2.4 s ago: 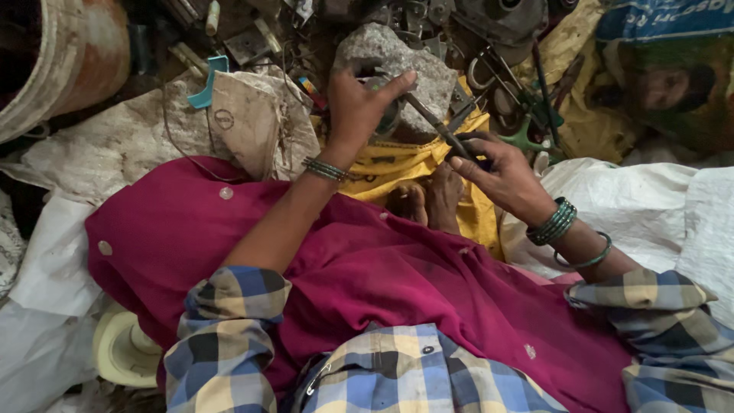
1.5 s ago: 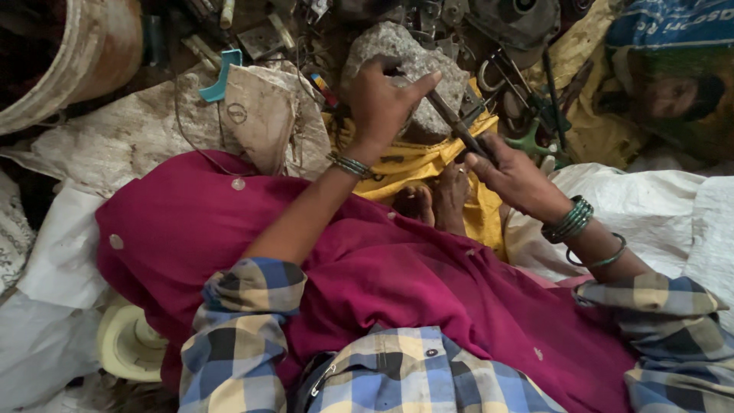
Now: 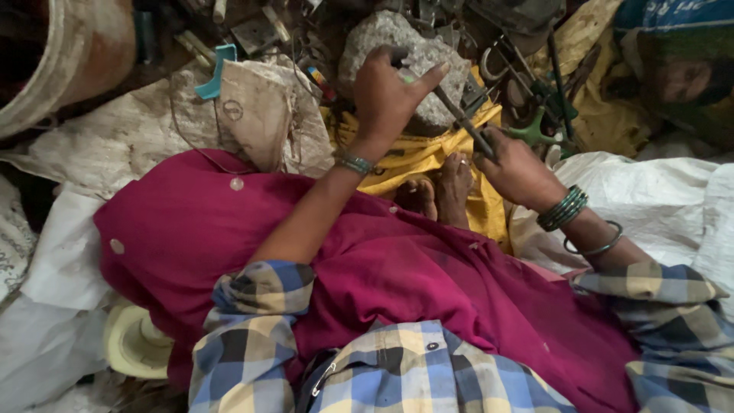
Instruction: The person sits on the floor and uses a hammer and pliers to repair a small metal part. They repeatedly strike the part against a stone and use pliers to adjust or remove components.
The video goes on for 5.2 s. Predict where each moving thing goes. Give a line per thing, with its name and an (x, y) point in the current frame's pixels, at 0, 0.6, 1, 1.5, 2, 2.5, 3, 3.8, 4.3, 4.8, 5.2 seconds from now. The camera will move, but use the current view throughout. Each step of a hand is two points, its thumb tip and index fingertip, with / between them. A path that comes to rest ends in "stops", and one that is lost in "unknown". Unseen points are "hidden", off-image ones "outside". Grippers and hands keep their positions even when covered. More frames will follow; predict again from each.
dark metal pliers: (468, 125) (476, 89) (501, 95) (520, 106) (548, 124) (563, 167) (566, 181) stops
round metal motor housing: (406, 80) (397, 96) (397, 96) (397, 94) (435, 152) (444, 154) (457, 125) (430, 100) (400, 106) (405, 125) (434, 106)
left hand: (442, 71)/(408, 57) (407, 60)/(405, 57) (402, 55)/(411, 55) (402, 52)/(410, 50) (440, 105)/(441, 110) (445, 180)/(437, 165) (443, 130)/(447, 122) (408, 116)/(432, 90) (376, 69)/(389, 94) (373, 52)/(411, 87) (446, 156)/(442, 52)
right hand: (475, 157)/(484, 149) (478, 157)/(484, 148) (474, 156)/(483, 148) (478, 152)/(485, 143) (466, 157)/(472, 140) (504, 142)/(506, 146) (500, 126)/(509, 110) (474, 100)/(471, 92) (434, 138)/(453, 69) (441, 133)/(425, 115) (462, 105)/(450, 87)

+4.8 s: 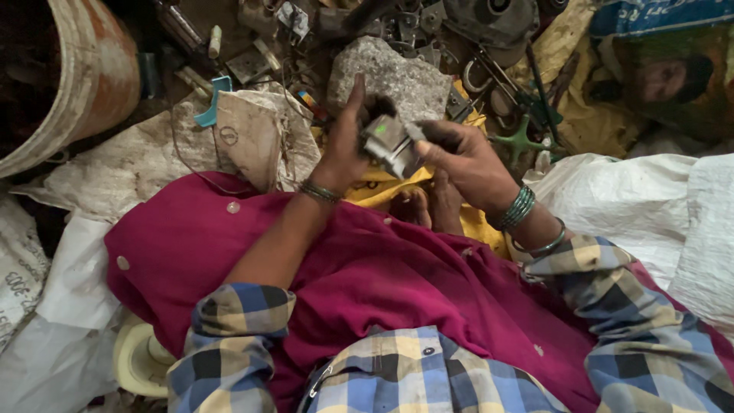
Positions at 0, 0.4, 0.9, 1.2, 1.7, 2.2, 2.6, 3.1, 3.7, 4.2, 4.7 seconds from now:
round metal motor housing: (390, 143) (416, 124) (400, 114) (394, 128) (399, 143) (404, 134) (346, 97) (326, 85) (330, 91) (329, 86) (326, 78)
steel hammer: hidden hidden hidden hidden hidden hidden (369, 14) (369, 14) (377, 18) (375, 42) (410, 69)
left hand: (355, 79)/(394, 107) (432, 170)/(418, 74) (412, 151)/(399, 78) (364, 106)/(377, 92) (364, 105)/(401, 111) (375, 88)/(412, 103) (376, 144)/(340, 43) (349, 130)/(328, 49) (342, 132)/(325, 50) (348, 125)/(322, 40) (346, 119)/(312, 37)
right hand: (422, 149)/(408, 133) (441, 121)/(429, 106) (444, 107)/(428, 103) (452, 100)/(438, 83) (432, 126)/(429, 90) (431, 115)/(420, 106) (376, 98)/(365, 98) (464, 74)/(455, 65) outside (388, 32)/(376, 38) (420, 141)/(423, 88)

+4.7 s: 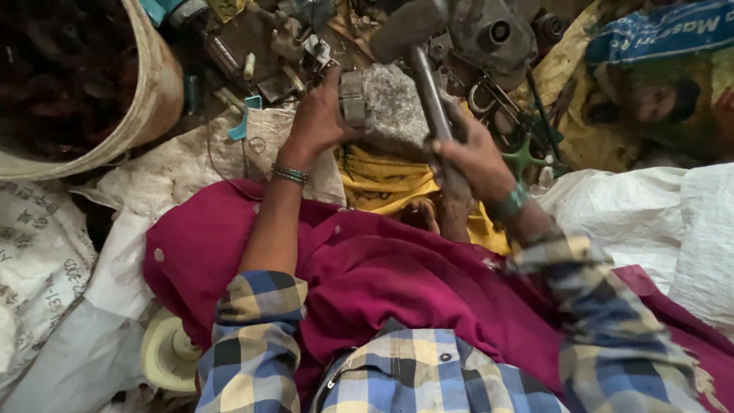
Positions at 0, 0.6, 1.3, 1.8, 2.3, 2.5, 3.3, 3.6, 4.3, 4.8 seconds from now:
round metal motor housing: (352, 98) (352, 98) (342, 77) (352, 104) (346, 105) (346, 106) (347, 106) (341, 108) (338, 103) (351, 84)
steel hammer: (427, 86) (417, 113) (426, 115) (420, 121) (446, 116) (491, 95) (525, 88) (415, 139) (408, 142) (458, 119)
left hand: (368, 134)/(342, 63) (371, 127)/(344, 64) (358, 91)/(340, 54) (372, 139)/(349, 70) (368, 134)/(339, 74) (370, 135)/(341, 77) (371, 133)/(341, 76) (369, 132)/(338, 74) (368, 133)/(334, 73) (368, 117)/(346, 58)
right hand: (435, 148)/(438, 104) (414, 186)/(436, 145) (416, 177)/(437, 148) (411, 168)/(419, 162) (428, 151)/(433, 152) (459, 133)/(461, 136) (493, 130)/(502, 120) (411, 174)/(413, 173) (405, 181)/(405, 172) (451, 156)/(449, 159)

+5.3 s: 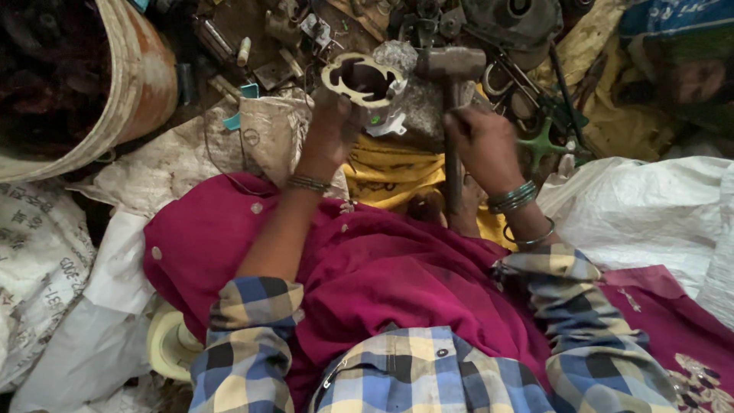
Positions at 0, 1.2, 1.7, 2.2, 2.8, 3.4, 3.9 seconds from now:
round metal motor housing: (366, 89) (406, 101) (416, 103) (407, 95) (410, 109) (403, 101) (397, 101)
left hand: (343, 101)/(350, 69) (370, 109)/(387, 91) (384, 126)/(386, 87) (391, 130)/(365, 66) (416, 152)/(395, 64) (410, 134)/(386, 59) (408, 139)/(381, 71)
right hand: (443, 124)/(451, 121) (436, 124)/(430, 124) (439, 124)/(437, 128) (460, 113)/(437, 107) (456, 107)/(434, 113) (466, 113)/(476, 100) (458, 124)/(456, 137)

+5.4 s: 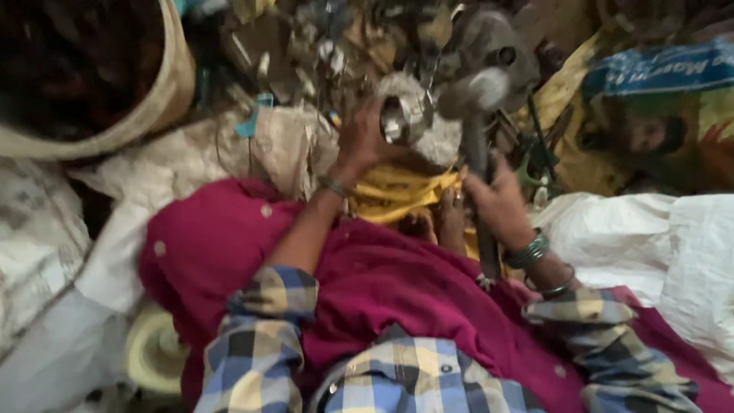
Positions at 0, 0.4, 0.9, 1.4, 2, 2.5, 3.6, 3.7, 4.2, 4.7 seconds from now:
round metal motor housing: (404, 117) (405, 117) (406, 121) (396, 122) (390, 120) (390, 112) (368, 102) (370, 102) (379, 123) (393, 132)
steel hammer: (476, 135) (512, 114) (496, 116) (518, 117) (442, 126) (497, 112) (506, 131) (503, 139) (493, 131) (504, 117)
left hand: (412, 148)/(386, 92) (413, 148)/(387, 95) (402, 151)/(396, 95) (396, 153)/(382, 87) (388, 147)/(380, 91) (386, 145)/(373, 84) (378, 131)/(350, 77) (385, 129)/(363, 76) (374, 139)/(380, 115) (386, 159)/(389, 138)
right hand: (460, 166)/(474, 145) (482, 165)/(491, 146) (475, 159)/(479, 149) (490, 165)/(498, 151) (442, 175)/(443, 167) (466, 162)/(468, 147) (503, 148)/(500, 154) (496, 161)/(496, 161) (470, 149)/(482, 130) (434, 158)/(442, 118)

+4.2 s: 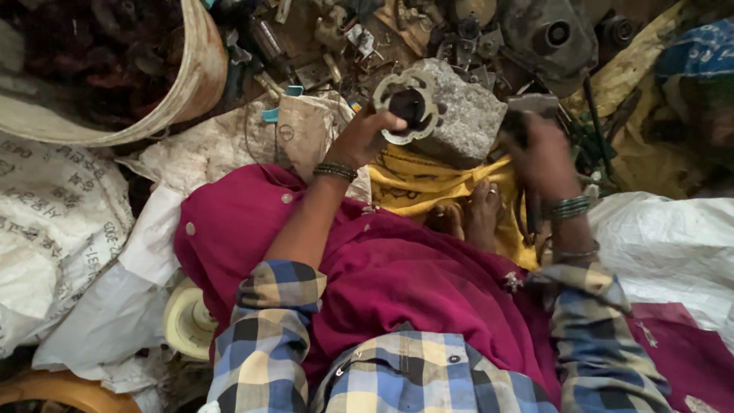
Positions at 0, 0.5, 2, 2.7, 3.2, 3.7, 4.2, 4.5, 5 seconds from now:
round metal motor housing: (406, 108) (421, 117) hidden hidden hidden hidden hidden hidden hidden
steel hammer: (531, 120) (542, 105) stops
metal end bracket with shaft: hidden hidden hidden hidden (430, 78) (472, 130) (473, 122) (472, 123) (465, 133)
left hand: (399, 124)/(407, 99) (411, 146)/(416, 124) unknown
right hand: (504, 139)/(519, 119) (460, 149)/(473, 105) (461, 161)/(460, 128) (459, 178)/(458, 149) (480, 125)/(475, 100) (490, 130)/(484, 113) (500, 126)/(502, 110) (503, 127)/(505, 109) (496, 127)/(495, 105)

